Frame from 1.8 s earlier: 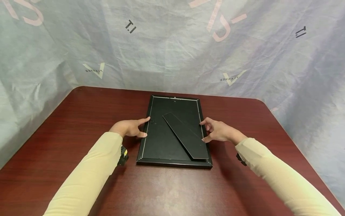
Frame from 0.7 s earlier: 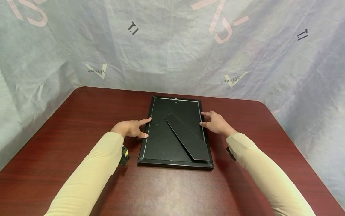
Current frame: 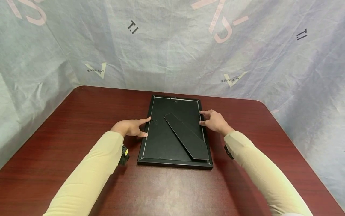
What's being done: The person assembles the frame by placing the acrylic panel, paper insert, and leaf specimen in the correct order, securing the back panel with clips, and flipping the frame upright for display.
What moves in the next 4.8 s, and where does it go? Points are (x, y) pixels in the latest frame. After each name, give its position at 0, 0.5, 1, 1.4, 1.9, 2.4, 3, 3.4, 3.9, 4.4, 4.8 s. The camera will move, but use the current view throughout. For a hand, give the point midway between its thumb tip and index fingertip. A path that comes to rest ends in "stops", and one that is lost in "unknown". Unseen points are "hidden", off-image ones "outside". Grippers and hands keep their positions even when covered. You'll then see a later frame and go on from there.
right hand: (202, 117) (201, 117) (201, 118) (202, 117) (201, 118) (201, 118) (202, 119) (202, 119) (202, 117) (202, 117) (186, 108)

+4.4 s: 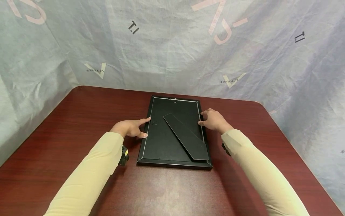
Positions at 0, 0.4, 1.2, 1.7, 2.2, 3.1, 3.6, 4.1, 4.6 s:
right hand: (201, 118) (186, 109) (173, 101) (173, 102) (172, 103) (172, 103) (173, 106) (162, 107) (157, 108)

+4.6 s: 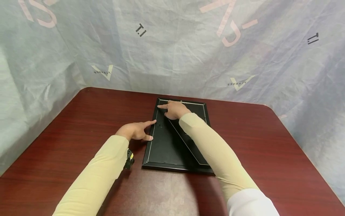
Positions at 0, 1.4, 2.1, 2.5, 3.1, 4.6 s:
right hand: (163, 110) (164, 112) (167, 113) (174, 123) (164, 136) (162, 136)

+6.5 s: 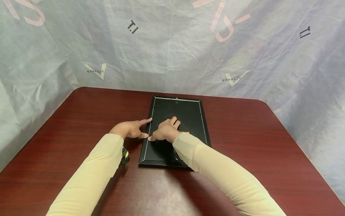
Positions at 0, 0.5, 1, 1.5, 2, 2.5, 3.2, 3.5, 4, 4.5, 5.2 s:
left hand: (151, 127) (152, 127) (152, 127) (151, 127) (152, 127) (152, 127) (152, 126) (150, 120) (152, 123) (153, 123) unknown
right hand: (160, 129) (160, 130) (161, 129) (159, 130) (161, 129) (169, 126) (200, 119) (205, 121) (202, 127) (202, 127) unknown

